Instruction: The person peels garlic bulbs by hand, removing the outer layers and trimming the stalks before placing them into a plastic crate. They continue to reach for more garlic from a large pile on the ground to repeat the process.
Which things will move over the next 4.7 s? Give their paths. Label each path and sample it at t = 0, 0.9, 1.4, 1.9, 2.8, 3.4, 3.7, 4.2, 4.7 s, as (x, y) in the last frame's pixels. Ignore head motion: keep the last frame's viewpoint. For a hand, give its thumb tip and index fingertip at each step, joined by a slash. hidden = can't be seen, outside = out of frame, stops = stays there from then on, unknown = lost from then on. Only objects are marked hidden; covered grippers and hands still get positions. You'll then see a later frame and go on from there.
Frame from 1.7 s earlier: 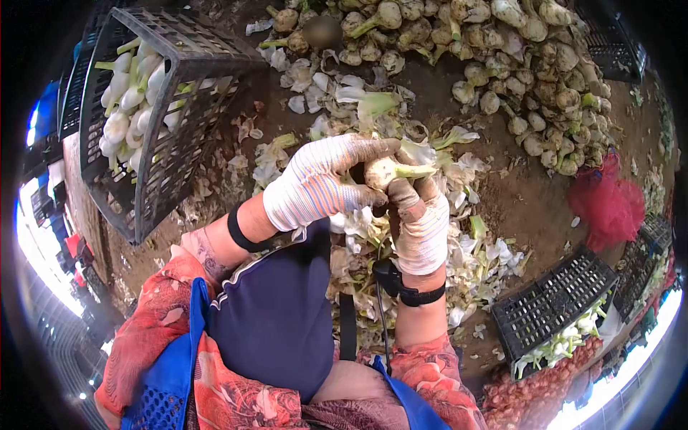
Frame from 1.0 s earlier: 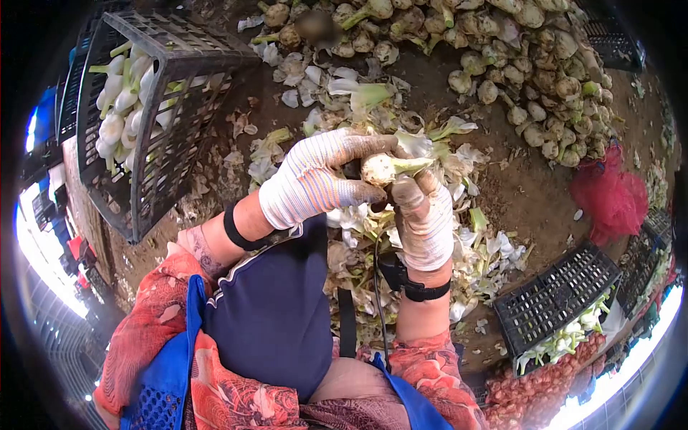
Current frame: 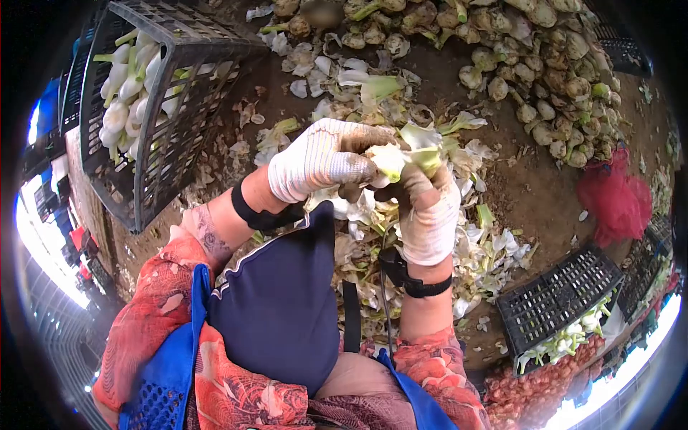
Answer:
small garlic bulb with green stalk: (385, 163) (398, 180) (418, 183) (445, 202) (482, 203) (487, 203) (480, 192) (465, 202) (464, 198)
left hand: (383, 172)/(394, 150) (381, 192)/(392, 174) (407, 162)/(405, 160) (437, 178)/(438, 170) (481, 203)/(476, 186) (462, 175)/(460, 171) (477, 229)/(493, 179) (461, 224)/(483, 186) (450, 202)/(491, 174)
right hand: (407, 168)/(399, 161) (395, 193)/(407, 163) (418, 196)/(423, 167) (446, 215)/(453, 185) (468, 213)/(483, 187) (491, 215)/(500, 190) (482, 212)/(489, 195) (498, 196)/(496, 183) (479, 215)/(485, 195)

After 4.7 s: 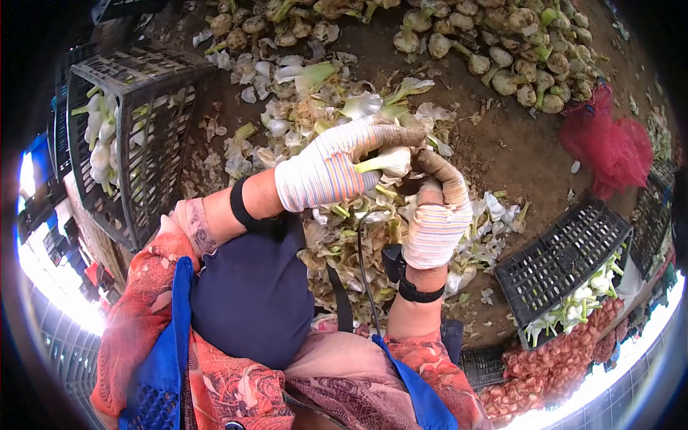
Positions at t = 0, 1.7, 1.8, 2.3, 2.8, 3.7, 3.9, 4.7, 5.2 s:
small garlic bulb with green stalk: (394, 161) (585, 241) hidden hidden hidden hidden hidden hidden hidden
small garlic bulb with green stalk: (405, 41) (405, 41) (405, 41) (390, 57) (372, 129) (364, 147) (374, 123) (374, 147) (375, 142)
left hand: (379, 169)/(419, 130) (367, 115)/(388, 102) (369, 109)/(383, 100) (375, 97)/(361, 53) (375, 155)/(383, 100) (356, 147)/(380, 126) (366, 127)/(368, 110) (373, 157)/(388, 120) (384, 164)/(397, 117)
right hand: (419, 177)/(422, 155) (575, 265)/(582, 230) (584, 280)/(596, 239) (398, 54)/(404, 51) (385, 123)/(378, 113) (388, 155)/(391, 140) (388, 159)/(395, 147) (371, 169)/(384, 127) (389, 159)/(402, 131)

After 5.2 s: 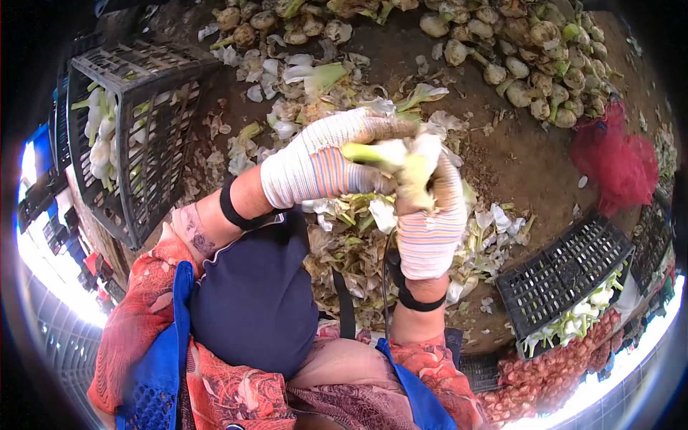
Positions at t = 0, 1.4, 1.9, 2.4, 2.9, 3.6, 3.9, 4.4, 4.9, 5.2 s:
small garlic bulb with green stalk: (495, 73) hidden (394, 140) (395, 160) (398, 158) (381, 157) (387, 155) (381, 180) (402, 163) (395, 169)
left hand: (398, 182)/(414, 131) (389, 134)/(389, 132) (396, 164)/(402, 110) (384, 186)/(419, 131) (390, 185)/(422, 127) (386, 170)/(399, 138) (380, 145)/(395, 131) (385, 203)/(409, 147) (370, 177)/(393, 145) (367, 174)/(382, 151)
right hand: (403, 176)/(417, 146) (480, 80)/(486, 72) (405, 156)/(405, 135) (418, 173)/(405, 155) (414, 164)/(411, 147) (400, 174)/(393, 155) (397, 179)/(394, 161) (417, 155)/(413, 145) (396, 182)/(409, 144) (391, 188)/(405, 149)

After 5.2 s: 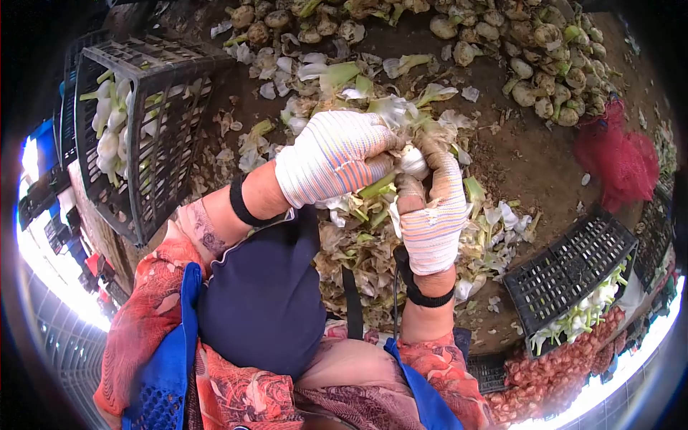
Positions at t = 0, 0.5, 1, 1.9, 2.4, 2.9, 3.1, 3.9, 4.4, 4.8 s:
large garlic bulb with long green stalk: hidden hidden hidden (570, 120) (570, 120) (570, 120) (570, 120) (579, 136) (589, 156) (541, 160)
left hand: (387, 164)/(401, 143) (374, 118)/(380, 123) (392, 141)/(393, 134) (451, 121)/(434, 113) (536, 211)/(538, 209) (541, 198)/(542, 193) (542, 181)/(544, 174) (570, 125)/(577, 124) (590, 191)/(598, 136) (517, 184)/(583, 145)
right hand: (409, 178)/(423, 141) (394, 175)/(400, 138) (417, 178)/(411, 156) (573, 341)/(585, 334) (571, 319)/(583, 313) (576, 318)/(595, 318) (595, 303)/(602, 301) (598, 285)/(603, 282) (612, 236)/(593, 201) (574, 180)/(553, 135)

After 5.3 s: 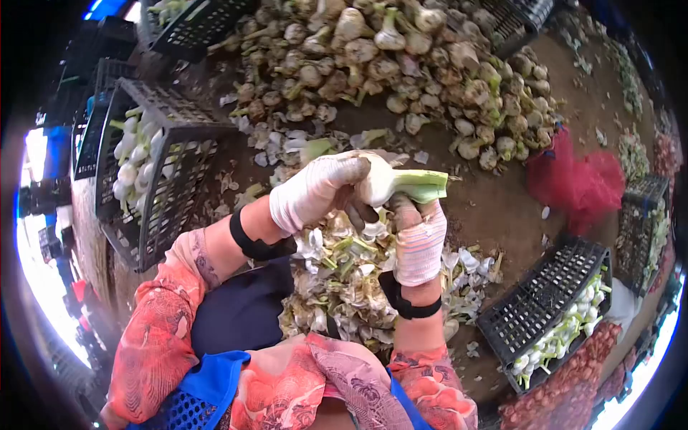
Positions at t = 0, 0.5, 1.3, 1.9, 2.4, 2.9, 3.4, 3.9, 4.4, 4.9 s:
large garlic bulb with long green stalk: (374, 180) (310, 236) (330, 202) (322, 201) (290, 210) (104, 167) hidden hidden hidden hidden
round garlic bulb with green stalk: hidden hidden hidden hidden hidden hidden (298, 155) (310, 178) (308, 184) (306, 193)
left hand: (368, 165)/(387, 166) (282, 259)/(340, 184) (307, 203)/(312, 187) (246, 143)/(266, 136) (263, 181)/(275, 183) (258, 170)/(265, 170) (272, 175)/(267, 129) (277, 205)/(271, 142) (247, 166)/(276, 176) (258, 211)/(284, 175)
right hand: (397, 197)/(397, 181) (368, 208)/(376, 199) (326, 216)/(334, 182) (319, 220)/(321, 191) (291, 228)/(284, 204) (265, 129)/(272, 93) (282, 141)/(289, 131) (265, 173)/(278, 154) (291, 187)/(288, 174) (289, 200)/(294, 184)

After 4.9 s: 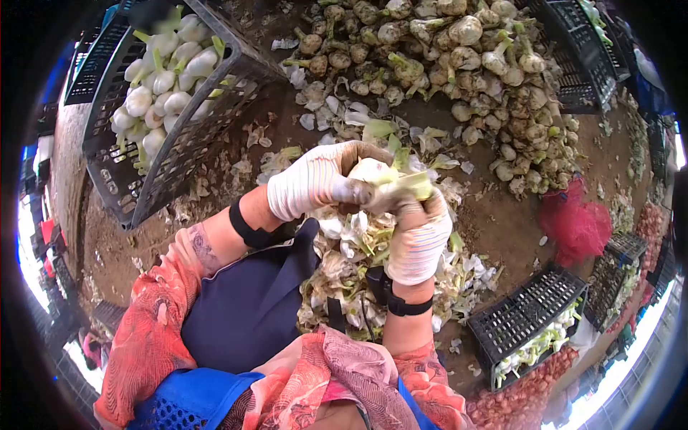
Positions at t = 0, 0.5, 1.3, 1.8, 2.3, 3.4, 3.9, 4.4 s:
round garlic bulb with green stalk: (372, 175) (361, 223) (324, 181) (347, 151) (146, 73) hidden hidden hidden
left hand: (383, 198)/(390, 159) (295, 318)/(332, 234) (239, 171)/(255, 180) (229, 94)/(240, 96) (305, 144)/(311, 129) (316, 153)/(319, 95) (316, 137)/(321, 108) (314, 141)/(320, 104)
right hand: (401, 190)/(402, 172) (336, 295)/(366, 226) (271, 217)/(299, 168) (332, 155)/(324, 137) (386, 71)/(398, 43) (323, 119)/(320, 108) (330, 144)/(329, 126) (325, 142)/(342, 99)

